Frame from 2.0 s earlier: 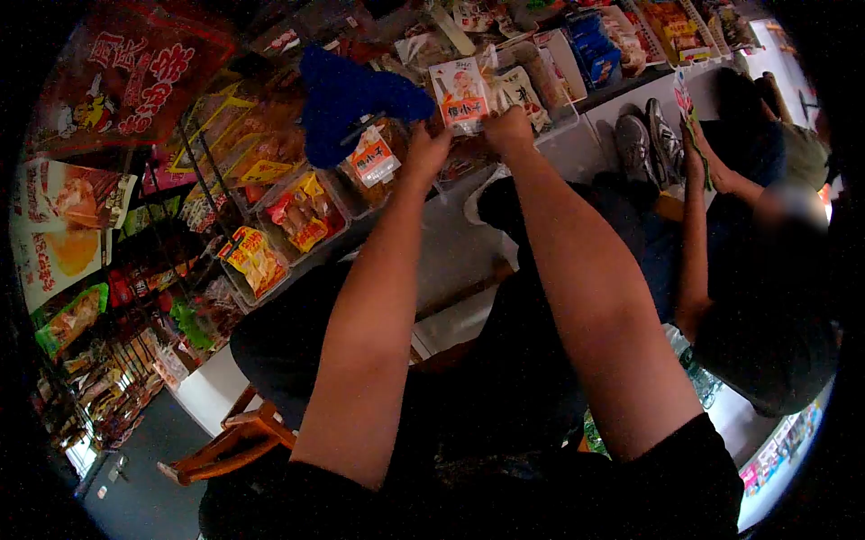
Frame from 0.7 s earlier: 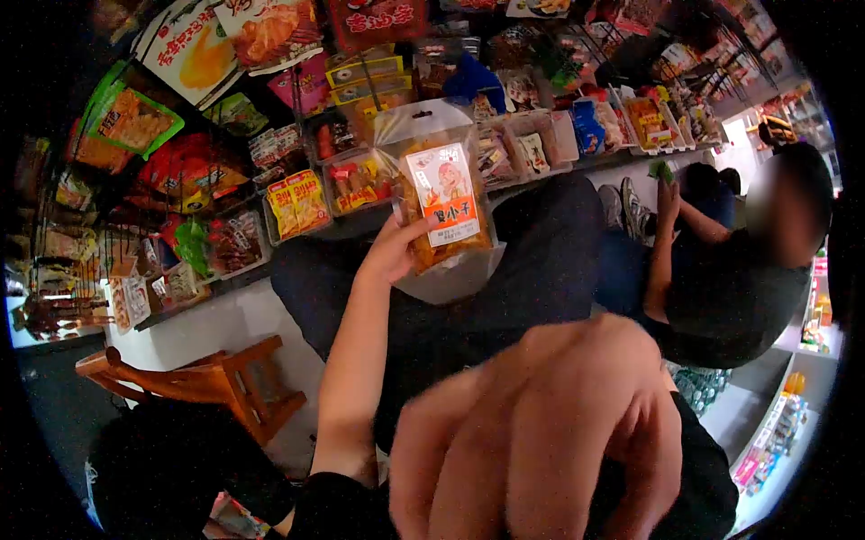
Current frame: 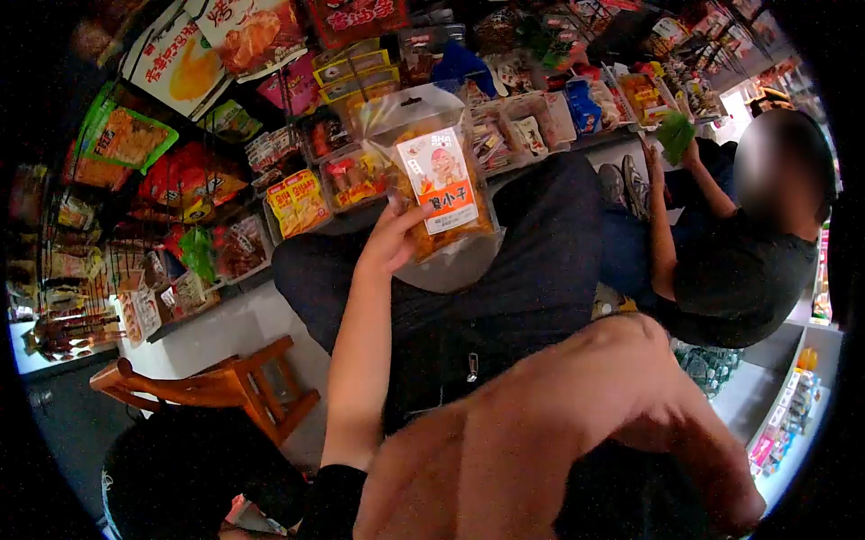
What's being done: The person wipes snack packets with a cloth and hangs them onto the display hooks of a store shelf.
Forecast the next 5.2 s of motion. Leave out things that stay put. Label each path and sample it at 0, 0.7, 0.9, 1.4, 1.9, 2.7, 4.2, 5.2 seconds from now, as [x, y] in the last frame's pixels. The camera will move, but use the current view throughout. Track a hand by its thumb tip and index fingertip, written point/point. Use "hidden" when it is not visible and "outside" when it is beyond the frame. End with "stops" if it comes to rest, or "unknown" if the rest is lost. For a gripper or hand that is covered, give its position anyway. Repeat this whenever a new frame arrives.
clear snack pouch with white and orange label: [432, 173] [433, 172] [430, 170] [423, 169] [409, 159] [404, 202] [529, 272] [545, 236]
blue cloth: [462, 65] [462, 65] [462, 65] [451, 50] [528, 15] [384, 119] [494, 315] [527, 244]
left hand: [429, 205]/[422, 180] [430, 205]/[422, 183] [428, 203]/[423, 178] [415, 207]/[412, 183] [407, 207]/[405, 181] [420, 240]/[397, 187] [424, 312]/[375, 199] [425, 298]/[378, 186]
right hand: [672, 539]/outside [661, 524]/outside [587, 130]/[520, 148] [456, 87]/[443, 63] [546, 1]/[552, 5] [380, 151]/[375, 98] [378, 457]/[350, 431] [391, 388]/[383, 316]

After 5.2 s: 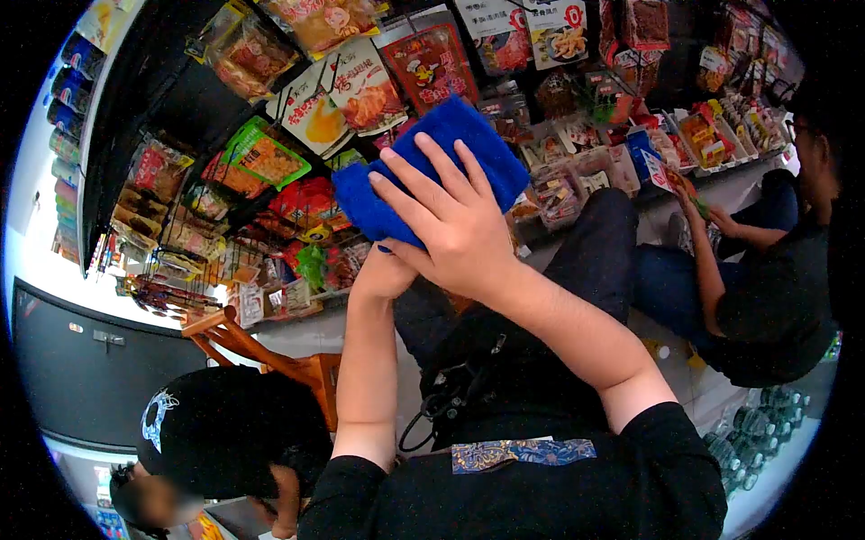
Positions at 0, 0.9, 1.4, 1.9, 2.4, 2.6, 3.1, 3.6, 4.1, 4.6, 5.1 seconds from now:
clear snack pouch with white and orange label: [516, 216] [445, 252] [438, 253] [448, 267] [452, 267] [470, 271] [450, 226] [456, 232] [462, 251] [457, 228] [459, 254]
blue cloth: [430, 173] [529, 148] [574, 142] [450, 194] [446, 213] [452, 191] [450, 160] [429, 185] [427, 199] [451, 174] [438, 211]
left hand: [439, 241]/[422, 187] [401, 272]/[416, 173] [392, 274]/[411, 175] [366, 185]/[428, 166] [382, 183]/[437, 166] [399, 185]/[444, 178] [388, 183]/[433, 166] [420, 205]/[450, 194] [439, 202]/[472, 198] [434, 206]/[467, 199] [429, 220]/[451, 206]
right hand: [395, 234]/[384, 178] [523, 138]/[507, 131] [621, 118]/[591, 102] [430, 241]/[425, 181] [444, 244]/[435, 200] [420, 216]/[426, 172] [443, 165]/[453, 151] [429, 206]/[435, 182] [423, 218]/[426, 194] [448, 180]/[456, 181] [431, 235]/[433, 207]

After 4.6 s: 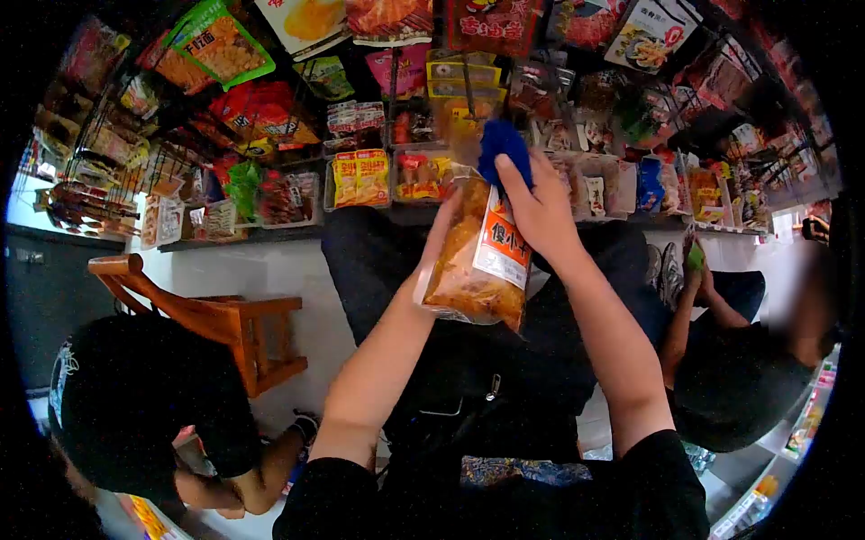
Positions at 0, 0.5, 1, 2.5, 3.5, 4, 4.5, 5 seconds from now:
clear snack pouch with white and orange label: [480, 227] [472, 263] [467, 180] [472, 227] [467, 179] [460, 179] [455, 158] [446, 164]
blue cloth: [504, 153] [478, 208] [471, 236] [504, 188] [494, 223] [478, 232] [474, 199] [474, 211]
left hand: [460, 186]/[503, 190] [444, 204]/[476, 189] [430, 204]/[468, 184] [447, 187]/[491, 168] [436, 192]/[475, 172] [422, 184]/[466, 164] [413, 186]/[456, 159] [411, 186]/[449, 162]
right hand: [502, 162]/[502, 161] [458, 242]/[470, 198] [448, 299]/[435, 254] [492, 211]/[513, 174] [465, 266]/[474, 207] [447, 279]/[449, 224] [441, 229]/[449, 180] [439, 249]/[443, 199]

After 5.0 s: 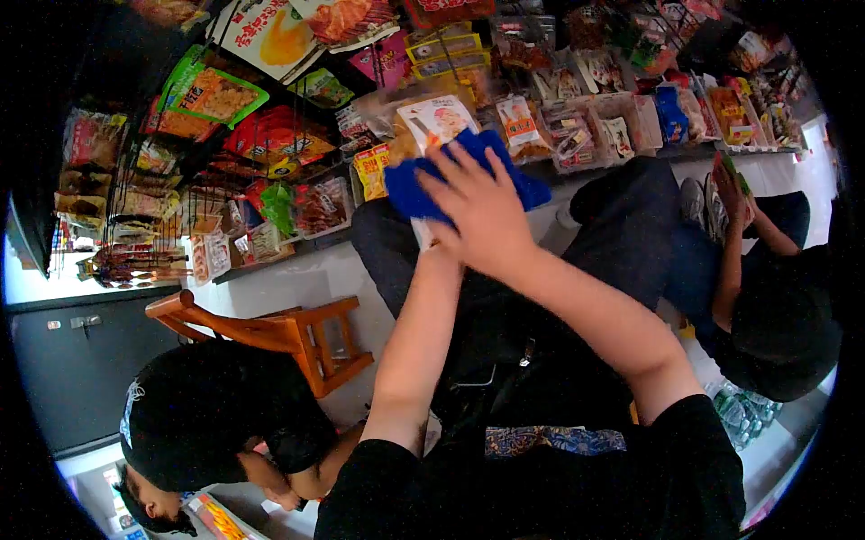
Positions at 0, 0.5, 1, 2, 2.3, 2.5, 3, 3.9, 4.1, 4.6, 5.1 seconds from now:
clear snack pouch with white and orange label: [432, 142] [430, 163] [437, 160] [476, 127] [480, 146] [478, 146] [481, 127] [473, 114] [472, 115] [494, 115] [488, 100]
blue cloth: [462, 180] [453, 156] [462, 149] [526, 168] [554, 155] [564, 151] [594, 140] [520, 192] [508, 228] [533, 192] [510, 154]
left hand: [403, 171]/[436, 138] [398, 165]/[430, 127] [420, 158]/[453, 125] [483, 164]/[442, 135] [431, 161]/[399, 145] [440, 181]/[447, 156] [408, 171]/[437, 145] [398, 167]/[442, 133] [392, 169]/[443, 138] [419, 168]/[474, 149] [452, 178]/[487, 165]
right hand: [438, 224]/[428, 175] [455, 182]/[453, 133] [464, 170]/[467, 123] [493, 187]/[504, 152] [525, 176]/[528, 163] [532, 174]/[537, 160] [553, 168]/[558, 150] [489, 254]/[501, 191] [476, 293]/[472, 253] [488, 247]/[511, 194] [472, 204]/[491, 145]

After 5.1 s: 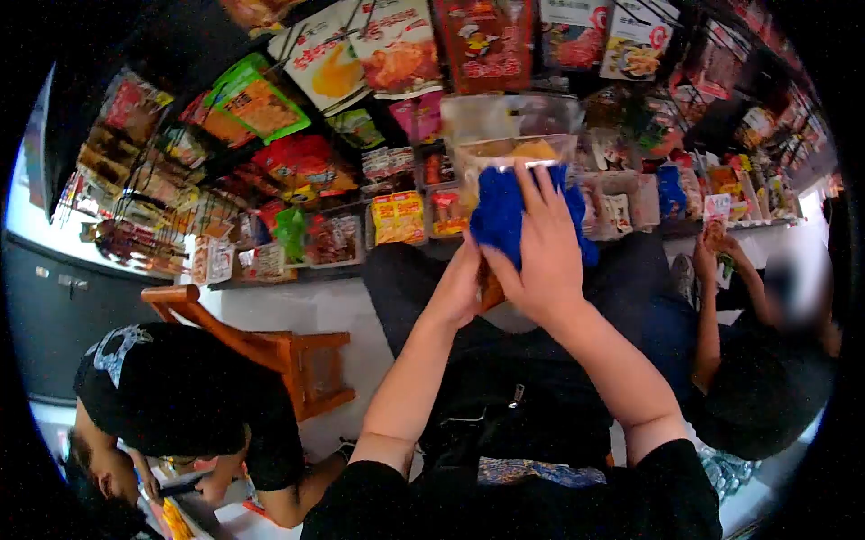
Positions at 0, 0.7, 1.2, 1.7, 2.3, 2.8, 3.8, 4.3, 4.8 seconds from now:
clear snack pouch with white and orange label: [514, 169] [514, 229] [529, 237] [535, 250] [538, 208] [501, 204] [469, 190] [556, 177] [579, 197]
blue cloth: [527, 216] [499, 202] [511, 181] [526, 193] [537, 221] [528, 247] [564, 214] [606, 210] [556, 234]
left hand: [476, 230]/[504, 224] [522, 285]/[511, 236] [532, 300]/[526, 244] [538, 305]/[536, 255] [505, 239]/[534, 241] [467, 232]/[504, 227] [488, 237]/[485, 209] [562, 244]/[545, 204] [560, 260]/[537, 204]
right hand: [490, 252]/[513, 206] [485, 229]/[491, 168] [494, 198]/[495, 135] [511, 212]/[520, 162] [505, 247]/[524, 199] [487, 281]/[505, 236] [561, 214]/[552, 216] [605, 212]/[574, 201] [583, 215]/[565, 206]

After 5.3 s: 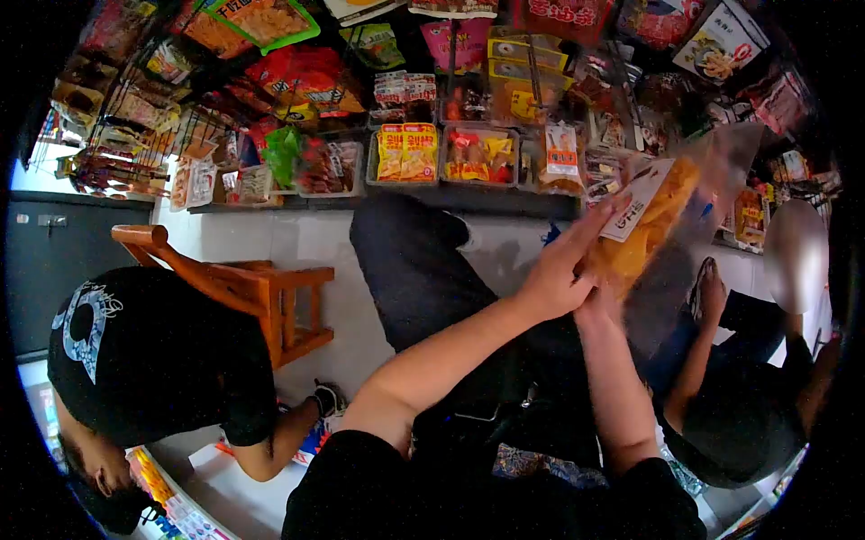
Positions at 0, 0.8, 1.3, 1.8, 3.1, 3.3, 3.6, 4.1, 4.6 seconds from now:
clear snack pouch with white and orange label: [662, 216] [588, 174] [635, 186] [620, 174] [601, 175] [600, 173] [571, 154] [562, 153] [548, 162]
blue cloth: [553, 236] [610, 267] [540, 268] [581, 308] [621, 272] [634, 263] [601, 280] [597, 242] [585, 223]
left hand: [590, 271]/[600, 205] [604, 252]/[606, 238] [618, 265]/[612, 230] [606, 256]/[604, 234] [607, 258]/[596, 211] [605, 256]/[594, 208] [578, 233]/[577, 187] [539, 209]/[573, 212] [544, 237]/[544, 196]
right hand: [632, 233]/[612, 213] [619, 244]/[602, 230] [635, 252]/[598, 227] [629, 265]/[599, 238] [649, 235]/[618, 214] [661, 235]/[628, 212] [638, 234]/[605, 237] [544, 288]/[570, 234] [565, 247]/[590, 203]

